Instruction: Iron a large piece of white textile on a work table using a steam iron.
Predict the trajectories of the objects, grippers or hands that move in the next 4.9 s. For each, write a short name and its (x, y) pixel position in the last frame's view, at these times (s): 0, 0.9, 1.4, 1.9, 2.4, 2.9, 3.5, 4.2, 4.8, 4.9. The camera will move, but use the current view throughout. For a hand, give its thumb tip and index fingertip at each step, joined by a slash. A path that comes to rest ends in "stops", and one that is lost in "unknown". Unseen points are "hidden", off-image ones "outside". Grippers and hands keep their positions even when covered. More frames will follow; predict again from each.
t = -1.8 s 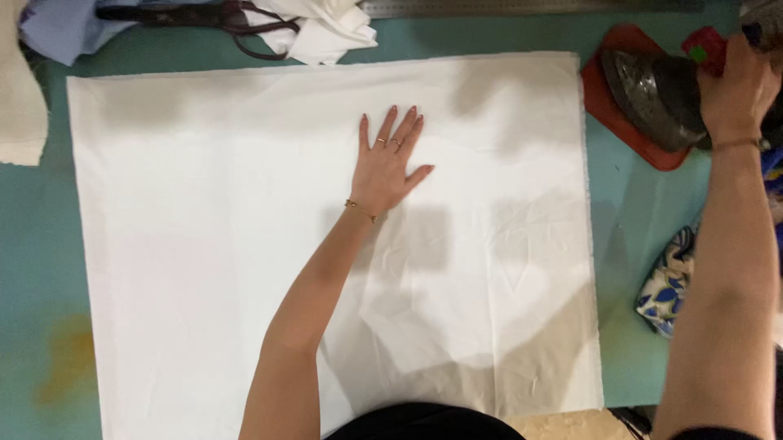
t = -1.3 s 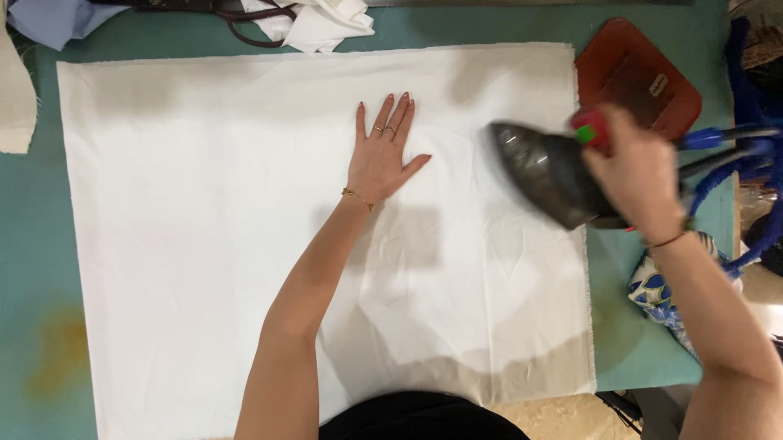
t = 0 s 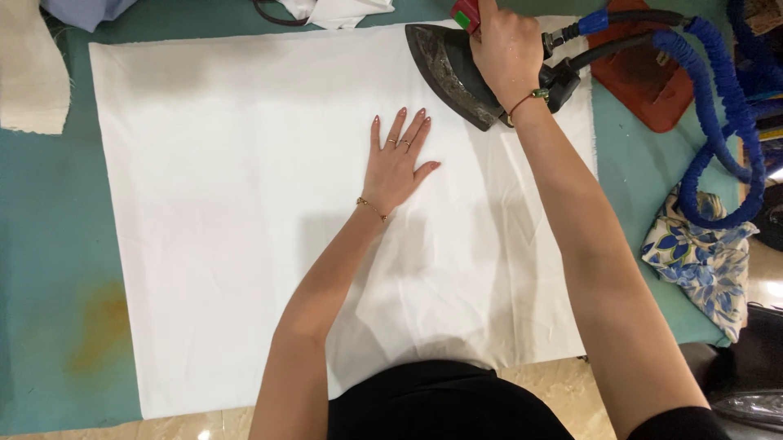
steam iron with red handle and blue hose: (480, 73) (458, 122) (455, 96) (455, 95) (455, 92) (466, 136) (443, 163) (405, 87) stops
left hand: (440, 163)/(426, 119) (442, 204)/(413, 160) (453, 191)/(421, 141) (449, 207)/(415, 154) (440, 264)/(418, 215) (378, 212)/(348, 176) (345, 196)/(312, 164) (423, 240)/(413, 200) (421, 180)/(393, 137) (421, 179)/(393, 137)
right hand: (475, 31)/outside (446, 86)/(459, 75) (446, 55)/(453, 29) (443, 50)/(453, 34) (445, 49)/(454, 33) (453, 111)/(461, 96) (433, 136)/(436, 135) (388, 48)/(399, 44) stops

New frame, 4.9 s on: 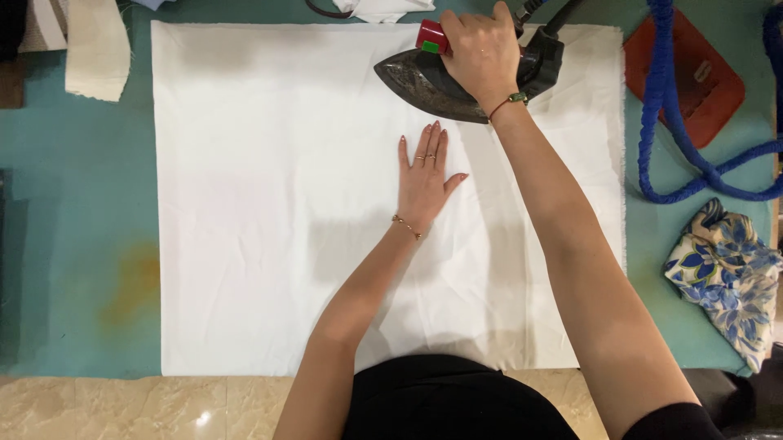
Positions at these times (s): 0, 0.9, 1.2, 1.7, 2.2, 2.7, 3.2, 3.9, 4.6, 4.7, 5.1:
steam iron with red handle and blue hose: (459, 78) (473, 92) (453, 76) (438, 63) (443, 83) (436, 135) (429, 134) (425, 135) (429, 119) (426, 110) (431, 65)
left hand: (468, 177)/(443, 132) (299, 289)/(259, 266) (275, 289)/(233, 269) (270, 283)/(228, 265) (291, 279)/(234, 258) (295, 271)/(239, 254) (291, 267)/(247, 244) (284, 60)/(285, 28) outside outside (313, 74)/(302, 41)
right hand: (444, 41)/(456, 34) (476, 69)/(487, 65) (462, 54)/(469, 48) (442, 38)/(448, 36) (435, 54)/(448, 45) (419, 107)/(434, 106) (419, 98)/(430, 105) (415, 126)/(419, 116) (416, 115)/(419, 102) (410, 102)/(417, 91) (414, 41)/(428, 33)

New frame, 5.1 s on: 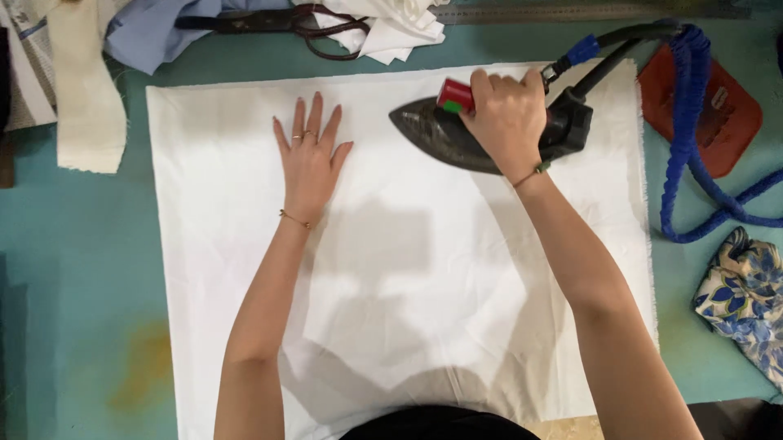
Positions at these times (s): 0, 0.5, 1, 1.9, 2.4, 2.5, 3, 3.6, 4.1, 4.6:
steam iron with red handle and blue hose: (483, 128) (487, 117) (492, 122) (507, 228) (502, 196) (501, 188) (504, 153) (501, 135) (502, 175) (516, 269)
left hand: (349, 142)/(336, 109) (337, 138)/(310, 102) (487, 269)/(468, 224) (477, 317)/(463, 276) (477, 314)/(466, 273) (479, 312)/(471, 272) (473, 261)/(463, 219) (260, 236)/(226, 206) (250, 235)/(218, 209) (251, 234)/(220, 207)
right hand: (461, 103)/(482, 98) (443, 83)/(485, 75) (445, 88)/(485, 54) (454, 201)/(503, 197) (450, 158)/(502, 160) (450, 149)/(502, 150) (459, 107)/(502, 92) (458, 98)/(495, 80) (460, 138)/(499, 127) (468, 256)/(513, 247)

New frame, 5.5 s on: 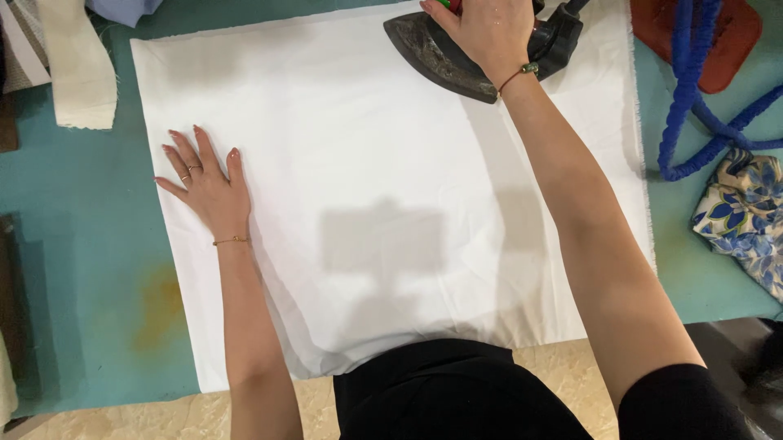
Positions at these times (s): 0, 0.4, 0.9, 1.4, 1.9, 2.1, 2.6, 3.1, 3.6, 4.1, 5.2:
steam iron with red handle and blue hose: (472, 46) (470, 44) (473, 39) (479, 48) (490, 134) (487, 149) (476, 108) (475, 97) stops
left hand: (240, 151)/(204, 129) (478, 166)/(455, 119) (480, 162)/(456, 118) (480, 165)/(460, 124) (487, 239)/(468, 195) (485, 241)/(470, 200) (485, 243)/(479, 203) (486, 241)/(480, 203) stops
right hand: (427, 5)/(461, 13) (426, 3)/(463, 1) (426, 2)/outside (437, 4)/outside (444, 117)/(486, 108) (441, 135)/(487, 128) (426, 72)/(475, 76) (422, 57)/(474, 64) (424, 57)/(474, 65) (425, 56)/(473, 63) (431, 54)/(479, 58)

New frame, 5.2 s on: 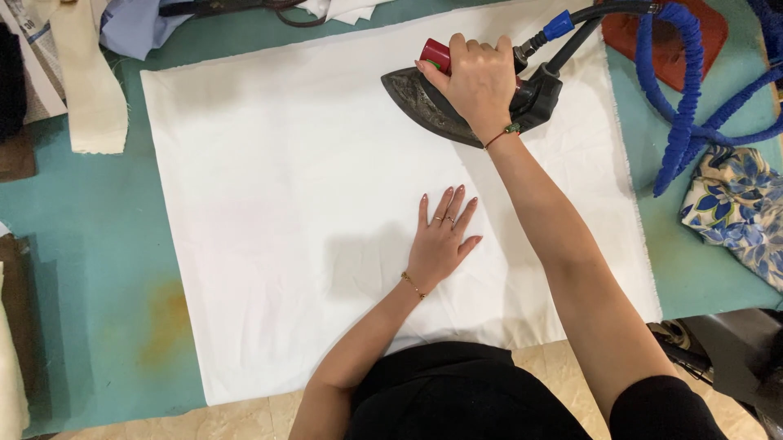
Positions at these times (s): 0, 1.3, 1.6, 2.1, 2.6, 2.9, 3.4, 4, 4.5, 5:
steam iron with red handle and blue hose: (464, 100) (446, 117) (447, 113) (463, 94) (462, 64) (460, 60) (456, 56) (462, 80) (529, 170) (556, 152)
left hand: (479, 237)/(473, 200) (479, 242)/(472, 207) (477, 241)/(467, 204) (480, 238)/(466, 198) (470, 217)/(450, 174) (462, 179)/(436, 139) (468, 179)/(453, 135) (474, 236)/(470, 197) (470, 243)/(457, 206) (483, 244)/(472, 208)
right hand: (417, 61)/(462, 64) (412, 85)/(446, 84) (411, 84)/(446, 81) (415, 53)/(461, 57) (424, 19)/(451, 5) (421, 15)/outside (416, 11)/outside (423, 35)/(457, 34) (494, 149)/(529, 149) (522, 127)/(567, 126)

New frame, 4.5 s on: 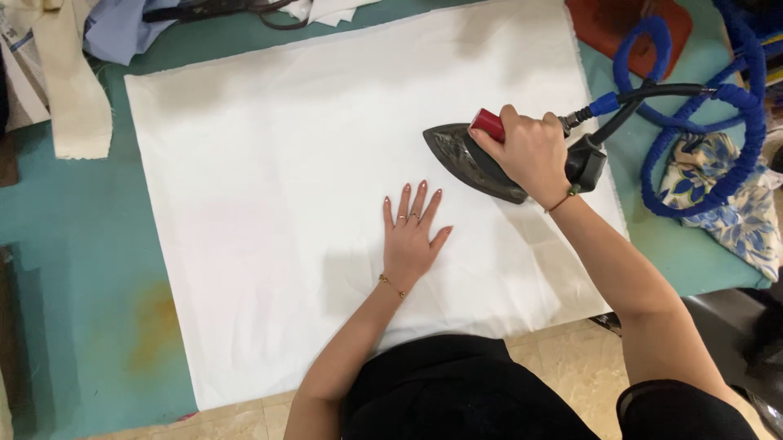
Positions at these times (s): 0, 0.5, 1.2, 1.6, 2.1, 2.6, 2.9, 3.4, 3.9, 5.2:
steam iron with red handle and blue hose: (507, 156) (535, 140) (553, 108) (524, 38) (511, 9) (514, 18) (535, 71) (568, 105) (583, 94) (583, 94)
left hand: (450, 227)/(438, 191) (463, 229)/(452, 193) (475, 223)/(464, 187) (483, 164)/(468, 126) (482, 132)/(459, 98) (482, 128)/(458, 99) (481, 127)/(455, 100) (485, 131)/(459, 101) (484, 128)/(464, 97) (508, 153)/(486, 118)
right hand: (473, 133)/(506, 133) (498, 112)/(541, 111) (516, 75)/(560, 75) outside outside outside (500, 36)/(539, 36) (553, 71)/(569, 41) (691, 120)/(693, 117) (686, 141)/(689, 160)

